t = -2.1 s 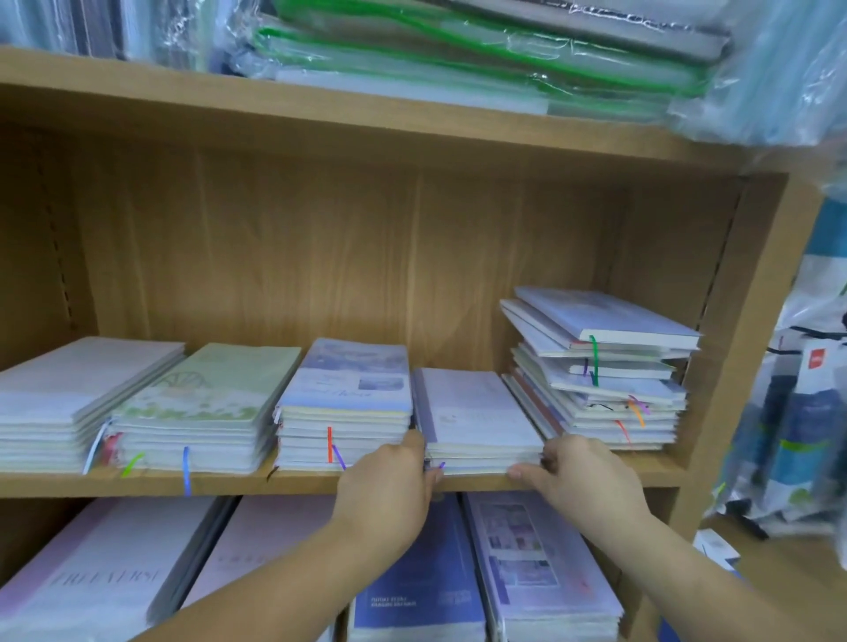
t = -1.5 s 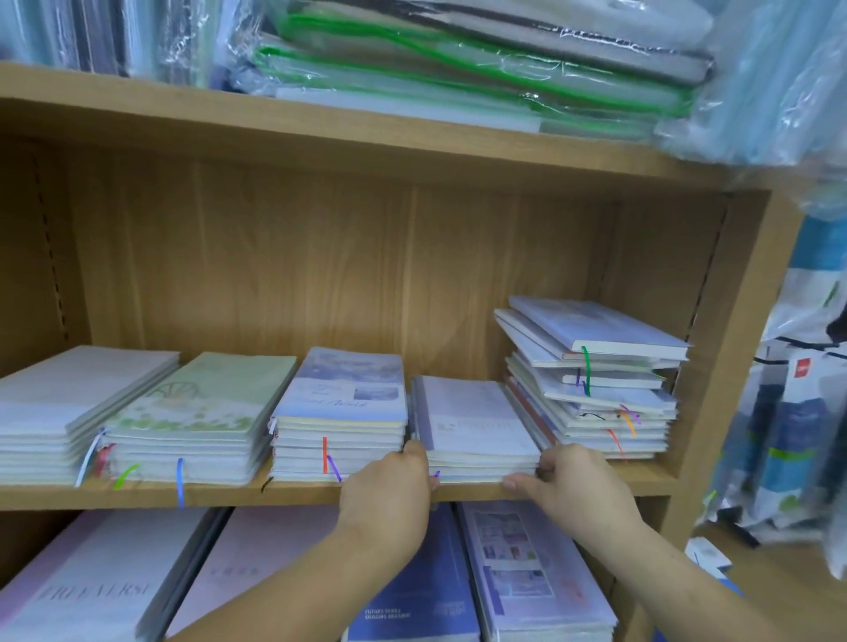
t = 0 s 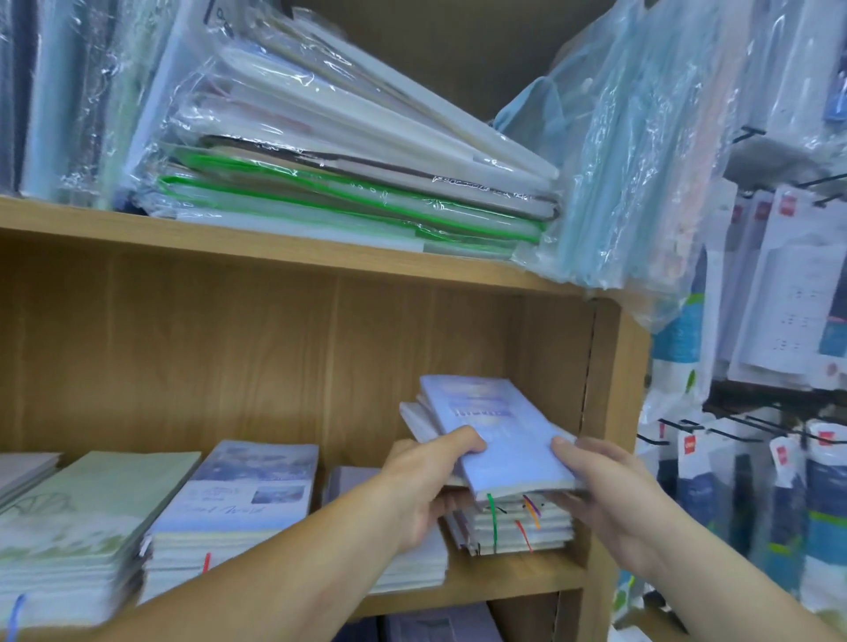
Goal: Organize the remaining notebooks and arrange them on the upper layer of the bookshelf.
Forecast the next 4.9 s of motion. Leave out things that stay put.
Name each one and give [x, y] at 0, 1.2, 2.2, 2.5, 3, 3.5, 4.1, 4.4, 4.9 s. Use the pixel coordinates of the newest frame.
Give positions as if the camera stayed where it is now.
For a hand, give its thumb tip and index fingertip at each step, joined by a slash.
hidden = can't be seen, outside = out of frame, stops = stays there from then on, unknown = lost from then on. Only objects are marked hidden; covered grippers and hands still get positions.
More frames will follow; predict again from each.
blue notebook bundle with green ribbons: [492, 437] [242, 411] [255, 425] [261, 429] [262, 407] [260, 418] [261, 415] [273, 411] [381, 479]
left hand: [486, 450]/[477, 448] [185, 436]/[174, 392] [216, 454]/[203, 393] [208, 470]/[178, 403] [208, 452]/[188, 383] [207, 434]/[191, 374] [186, 494]/[193, 399] [204, 488]/[223, 420] [347, 484]/[343, 490]
right hand: [548, 444]/[564, 446] [259, 461]/[302, 404] [259, 457]/[305, 386] [279, 485]/[305, 437] [288, 454]/[301, 416] [264, 453]/[302, 399] [268, 488]/[303, 414] [292, 487]/[308, 415] [435, 476]/[424, 496]

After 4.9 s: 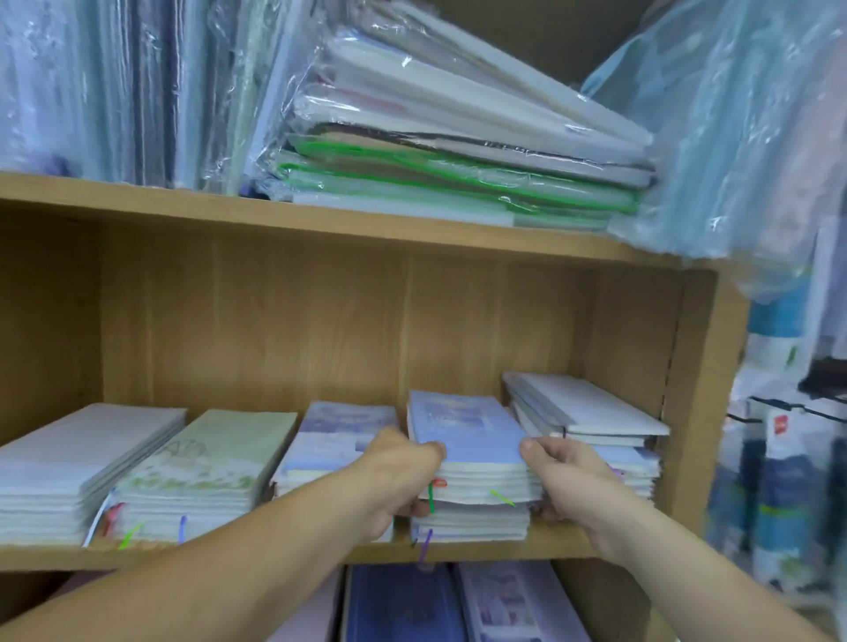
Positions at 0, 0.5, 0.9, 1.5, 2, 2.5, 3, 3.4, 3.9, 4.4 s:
blue notebook bundle with green ribbons: [468, 441] [465, 451] [459, 463] [462, 458] stops
left hand: [441, 443]/[436, 448] [433, 441]/[419, 466] [411, 508]/[393, 524] [431, 517]/[411, 519] [418, 521]/[405, 535] [401, 518]/[401, 495] [416, 488]/[405, 489] [385, 519]/[401, 522] [431, 542]/[413, 533] [434, 552]/[431, 553]
right hand: [520, 440]/[509, 458] [507, 449]/[504, 466] [497, 500]/[547, 524] [502, 508]/[527, 530] [502, 509]/[534, 533] [498, 484]/[529, 498] [500, 479]/[532, 496] [507, 502]/[543, 534] [494, 520]/[536, 533] [504, 526]/[542, 539]

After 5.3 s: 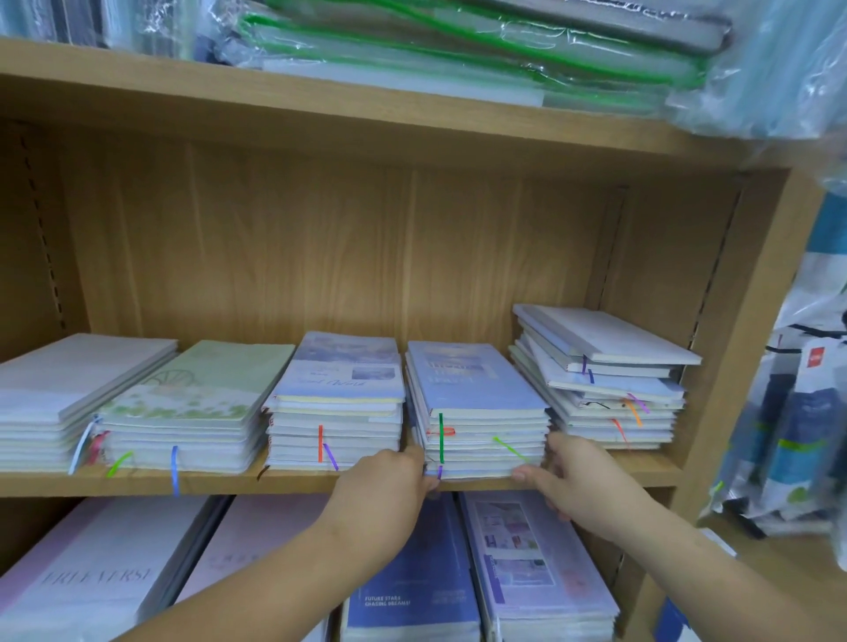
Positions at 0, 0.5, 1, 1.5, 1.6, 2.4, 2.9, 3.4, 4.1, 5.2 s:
blue notebook bundle with green ribbons: [471, 388] [472, 385] [473, 385] [472, 384] [473, 384] [457, 367] stops
white-grey notebook bundle with purple ribbons: [602, 345] [602, 345] [602, 345] [602, 345] [602, 345] [596, 339] [596, 333] [596, 372] [449, 387] [184, 310]
left hand: [437, 466]/[414, 467] [431, 444]/[414, 452] [401, 475]/[410, 444] [449, 399]/[423, 421] [454, 411]/[427, 416] [609, 327]/[574, 351] [618, 333]/[584, 346] [584, 343]/[559, 351] [385, 381]/[360, 334] [82, 284]/[69, 231]
right hand: [511, 470]/[545, 474] [504, 453]/[539, 461] [520, 434]/[548, 454] [530, 404]/[549, 431] [530, 407]/[549, 433] [646, 347]/[626, 359] [644, 346]/[621, 345] [651, 354]/[657, 348] [483, 420]/[490, 347] [207, 321]/[225, 284]

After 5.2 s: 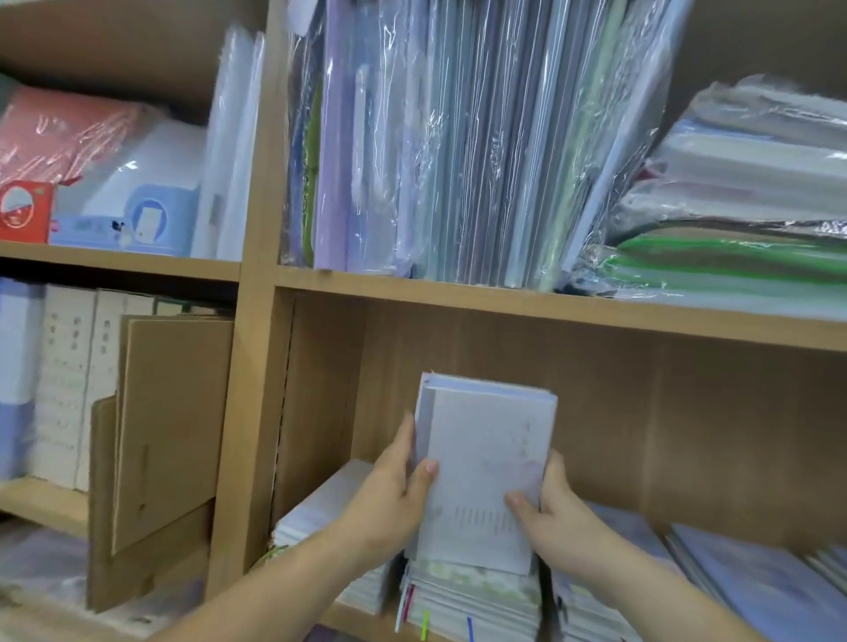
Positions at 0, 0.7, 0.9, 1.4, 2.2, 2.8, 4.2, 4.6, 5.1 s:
white-grey notebook bundle with purple ribbons: [482, 473] [485, 467] [483, 475] [484, 471] [477, 501] [480, 514] stops
left hand: [444, 454]/[423, 402] [444, 505]/[419, 424] [442, 519]/[428, 450] [431, 534]/[426, 476] [439, 477]/[432, 509] [429, 529]/[388, 559] [417, 612]/[385, 624] [440, 534]/[408, 536] [440, 525]/[406, 545]
right hand: [508, 490]/[521, 454] [516, 528]/[520, 464] [517, 536]/[521, 478] [514, 551]/[518, 500] [527, 503]/[533, 543] [526, 563]/[566, 604] [512, 634]/outside [522, 571]/[557, 611] [518, 556]/[556, 608]

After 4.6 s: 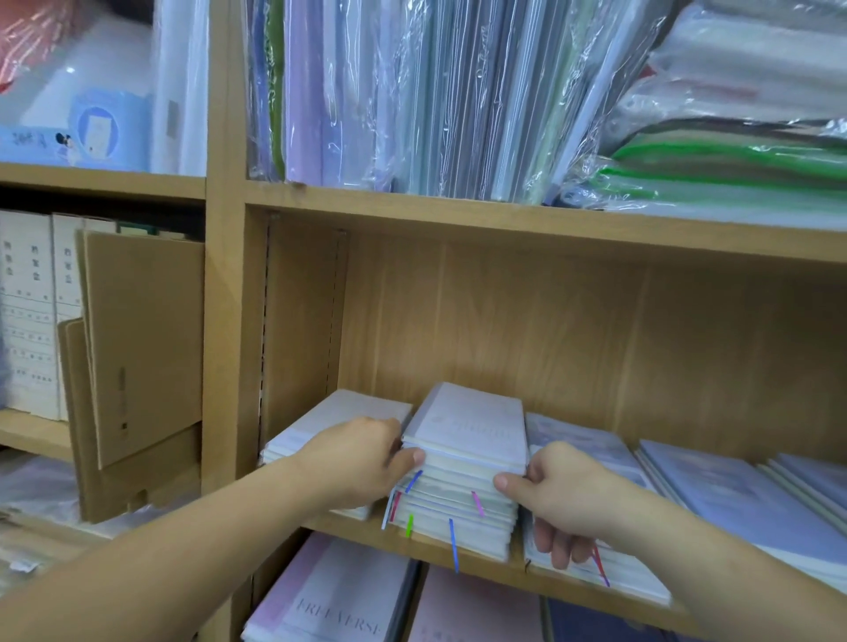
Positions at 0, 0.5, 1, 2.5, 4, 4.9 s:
white-grey notebook bundle with purple ribbons: [468, 433] [469, 431] [452, 425] stops
blue notebook bundle with orange ribbon: [814, 487] [814, 487] [814, 487] outside [749, 436] [666, 427]
left hand: [424, 447]/[393, 451] [424, 440]/[392, 458] [525, 494]/[514, 482] outside [698, 480]/[674, 429] [623, 432]/[603, 463]
right hand: [501, 476]/[531, 509] [497, 464]/[531, 507] [592, 496]/[643, 531] outside [789, 506]/[799, 500] [743, 469]/[734, 506]

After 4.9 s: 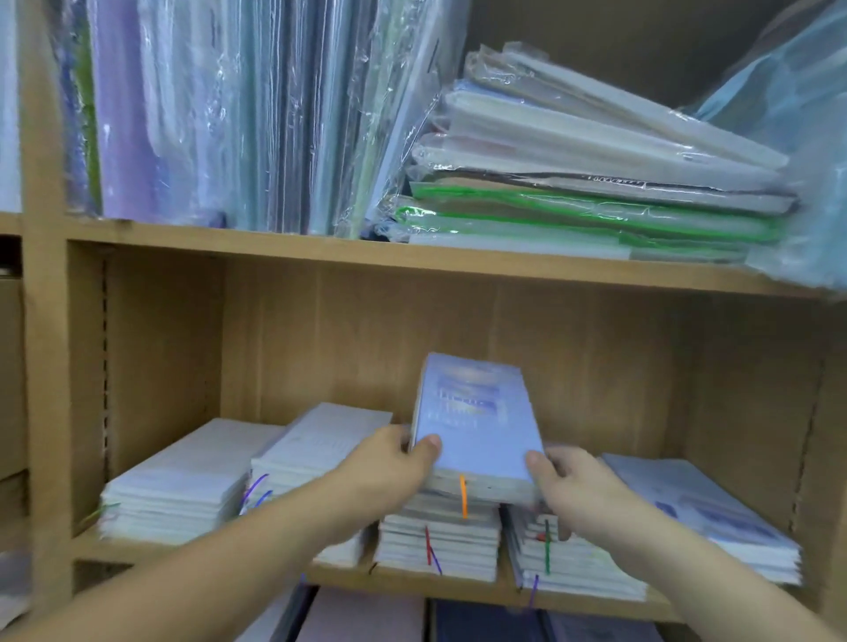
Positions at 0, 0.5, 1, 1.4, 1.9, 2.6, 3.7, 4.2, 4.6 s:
blue notebook bundle with orange ribbon: [474, 424] [440, 434] [440, 458] [443, 459] [441, 468] stops
left hand: [436, 432]/[423, 461] [413, 423]/[378, 440] [396, 506]/[375, 506] [409, 513]/[391, 506] [403, 516]/[378, 524] [406, 496]/[377, 507] [398, 506]/[364, 518] [400, 508]/[369, 517] [398, 485]/[369, 497]
right hand: [529, 453]/[526, 485] [483, 434]/[493, 460] [468, 500]/[511, 531] [460, 526]/[482, 535] [476, 532]/[500, 567] [482, 509]/[495, 530] [475, 532]/[504, 547] [473, 523]/[506, 539] [476, 501]/[505, 527]

